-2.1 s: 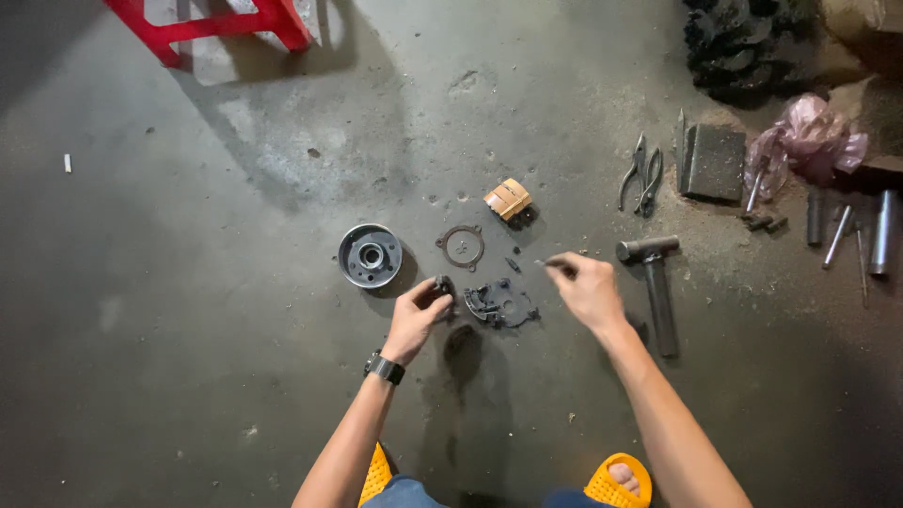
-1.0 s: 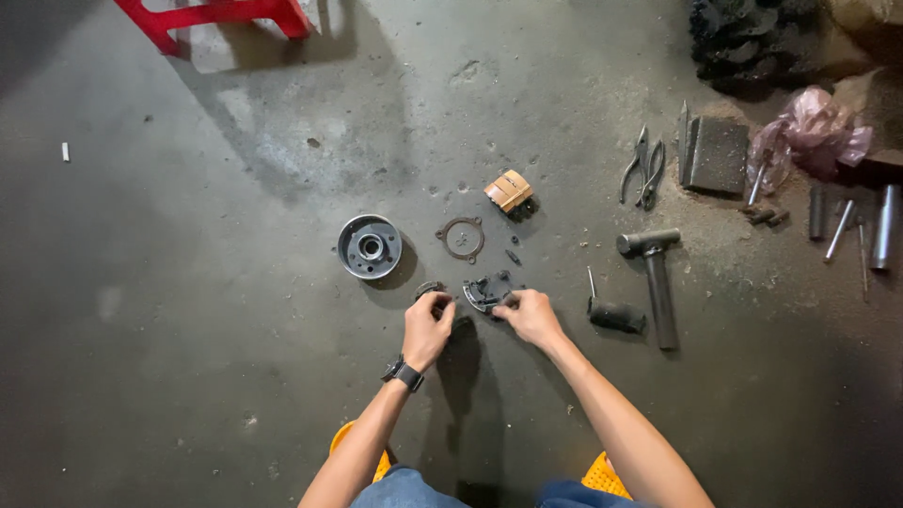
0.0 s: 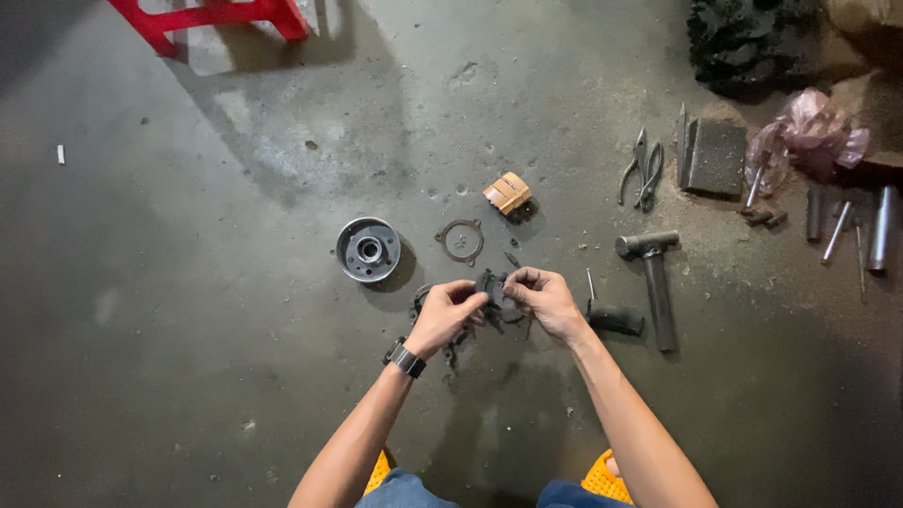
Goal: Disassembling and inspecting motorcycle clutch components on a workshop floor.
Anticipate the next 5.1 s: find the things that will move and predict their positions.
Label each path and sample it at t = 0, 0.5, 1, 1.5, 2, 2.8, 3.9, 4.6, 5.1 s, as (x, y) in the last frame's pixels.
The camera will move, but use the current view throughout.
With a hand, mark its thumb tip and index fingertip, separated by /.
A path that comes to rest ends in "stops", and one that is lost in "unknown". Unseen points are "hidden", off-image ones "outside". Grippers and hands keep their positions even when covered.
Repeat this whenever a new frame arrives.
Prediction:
worn black clutch shoe: (487, 288) (474, 293) (436, 294) (430, 295) hidden hidden hidden hidden hidden
worn black clutch shoe: (453, 347) (453, 347) (453, 347) (453, 347) (452, 332) (404, 308) (439, 319) hidden hidden
bundle of tan-lined clutch shoes: (509, 196) (509, 196) (509, 196) (509, 196) (509, 196) (509, 196) (509, 196) (508, 291) (531, 388)
thin metal pick tool: (529, 323) (511, 342) (562, 307) (617, 270) stops
small dark clutch spring: hidden hidden (540, 255) (540, 255) (533, 254) (530, 262) (548, 263) (543, 269) (535, 278)
left hand: (484, 298)/(487, 293) (471, 296)/(478, 290) (448, 305)/(443, 283) (434, 308)/(423, 285) (460, 347)/(451, 332) (422, 321)/(412, 303) (434, 328)/(425, 292) (484, 319)/(502, 310) (520, 384)/(531, 359)
right hand: (509, 286)/(506, 287) (495, 302)/(492, 297) (553, 250)/(559, 239) (509, 316)/(504, 298) (542, 268)/(542, 250) (532, 268)/(541, 254) (540, 268)/(552, 249) (519, 308)/(538, 268) (556, 355)/(535, 336)

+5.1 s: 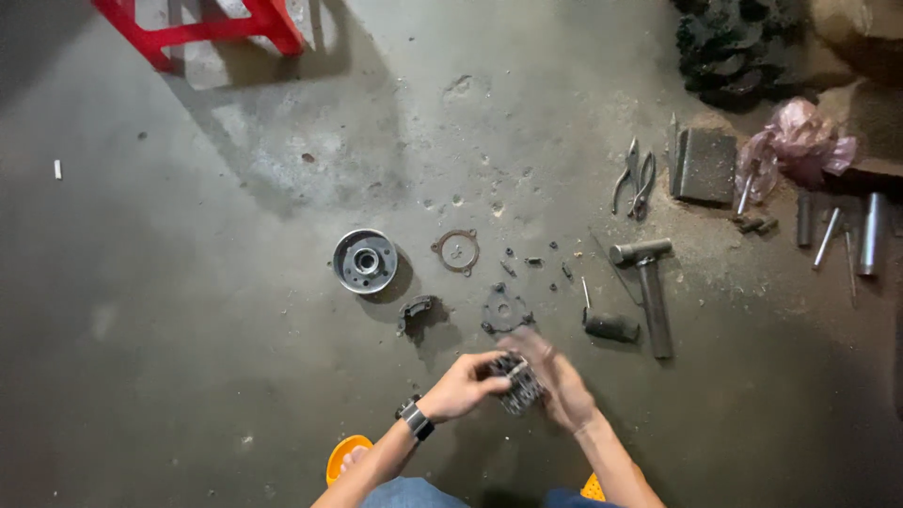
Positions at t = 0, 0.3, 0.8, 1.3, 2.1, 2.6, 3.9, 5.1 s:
round dark clutch base plate: (504, 310) (504, 310) (489, 315) (485, 334) (460, 325) (461, 323) (466, 421) (466, 421)
bundle of tan-lined clutch shoes: (516, 381) (537, 370) (546, 355) (548, 354) (512, 343) (513, 340) (540, 357) (478, 478)
left hand: (507, 384)/(518, 360) (491, 321)/(482, 305) (477, 309)/(472, 293) (476, 331)/(465, 324) (453, 333)/(450, 328) (455, 331)/(453, 326) (511, 376)/(504, 352) (475, 475)/(474, 459)
right hand: (542, 356)/(522, 337) (529, 372)/(526, 354) (540, 359)/(541, 341) (541, 357)/(543, 338) (504, 352)/(509, 326) (506, 348)/(511, 327) (536, 355)/(537, 342) (493, 486)/(497, 473)

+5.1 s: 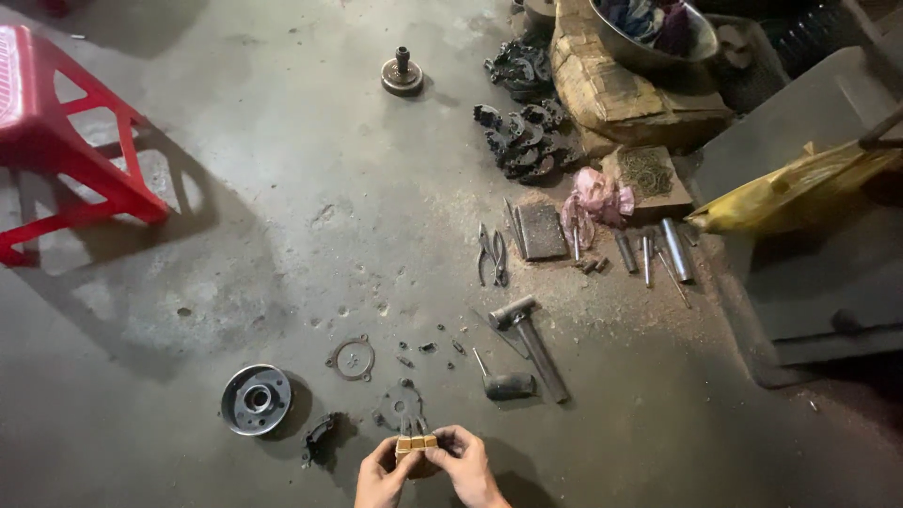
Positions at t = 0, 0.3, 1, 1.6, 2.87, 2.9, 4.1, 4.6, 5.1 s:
round dark clutch base plate: (399, 406) (399, 406) (399, 406) (399, 406) (377, 367) (376, 367) (268, 410) (316, 425) outside
bundle of tan-lined clutch shoes: (415, 444) (416, 444) (428, 374) (436, 346) (451, 387) stops
left hand: (415, 452)/(413, 440) (416, 454)/(412, 439) (430, 430)/(420, 413) (390, 410)/(395, 400) (366, 367)/(372, 345) (366, 367)/(372, 346) (223, 398)/(274, 374) unknown
right hand: (430, 449)/(433, 438) (429, 449)/(431, 434) (437, 399)/(460, 360) (410, 370)/(411, 360) (420, 349)/(417, 353) (420, 349)/(417, 353) (429, 393)/(430, 391) outside unknown

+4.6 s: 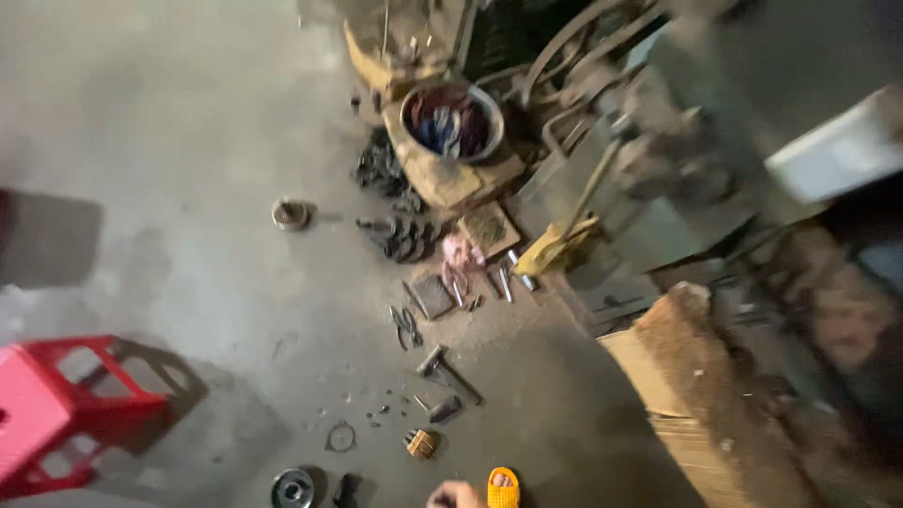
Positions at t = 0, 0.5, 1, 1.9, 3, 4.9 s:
round dark clutch base plate: (358, 485) outside (183, 457) outside outside outside
worn cardboard box: (395, 49) (395, 49) (395, 49) (395, 49) (395, 49) (482, 25)
right hand: (435, 504)/(435, 504) outside (346, 415)/(331, 430) outside outside (484, 35)/(498, 40)

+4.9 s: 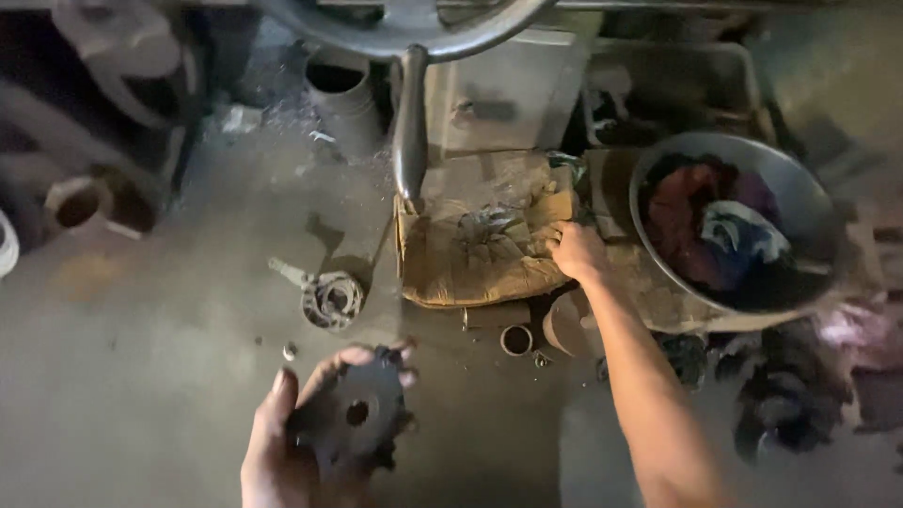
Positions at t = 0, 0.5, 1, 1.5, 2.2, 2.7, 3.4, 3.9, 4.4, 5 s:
round dark clutch base plate: (356, 412) (424, 413) (432, 324) (435, 372) (422, 369) (389, 295) (379, 297) (388, 298) (402, 308) (416, 339)
worn cardboard box: (487, 233) (491, 241) (506, 255) (471, 255) (465, 243) (476, 240) (477, 250) (469, 246) (483, 242) (479, 248)
left hand: (295, 425)/(373, 403) (337, 375)/(411, 356) (432, 319)/(445, 313) (449, 379)/(446, 350) (434, 384)/(440, 328) (403, 304)/(387, 264) (397, 295)/(378, 259) (405, 302)/(391, 261) (416, 312)/(403, 262) (433, 346)/(434, 318)
right hand: (546, 241)/(556, 225) (538, 210)/(563, 225) (549, 301)/(556, 295) (503, 298)/(515, 292) (460, 216)/(484, 224) (389, 228)/(412, 250) (523, 265)/(511, 228) (539, 254)/(536, 217) (572, 234)/(608, 249) (602, 224)/(614, 211)

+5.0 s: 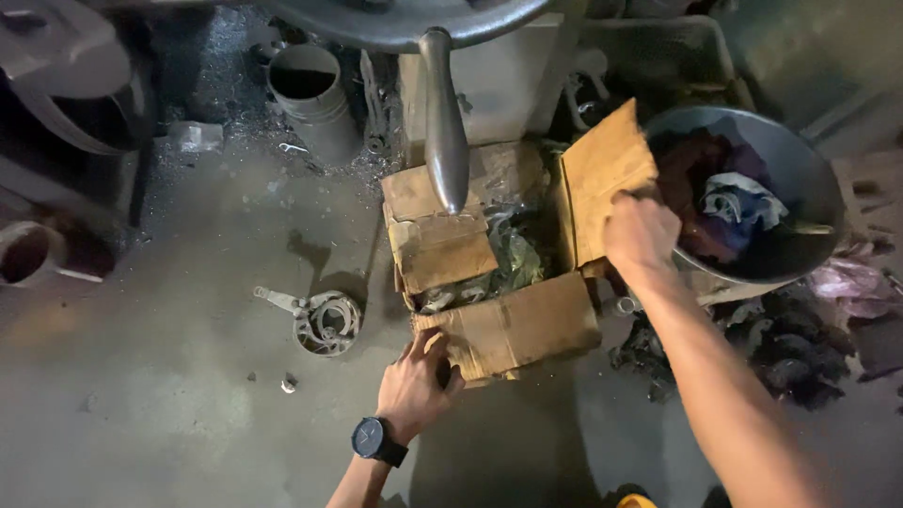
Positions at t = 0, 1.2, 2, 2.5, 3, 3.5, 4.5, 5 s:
round dark clutch base plate: (442, 371) (454, 436) stops
worn cardboard box: (491, 261) (494, 261) (494, 249) (491, 249) (469, 240) (481, 239) (485, 233) (489, 252)
left hand: (457, 373)/(452, 341) (456, 417)/(455, 409) (471, 308)/(443, 253) (470, 326)/(430, 257) (466, 311)/(419, 249) (463, 313)/(427, 261) (466, 321)/(429, 260) (467, 310)/(433, 261)
right hand: (608, 218)/(618, 203) (558, 320)/(574, 235) (546, 313)/(568, 229) (531, 215)/(560, 191) (525, 162)/(546, 163) (540, 125)/(548, 112) (510, 117)/(526, 97) (523, 138)/(532, 124)

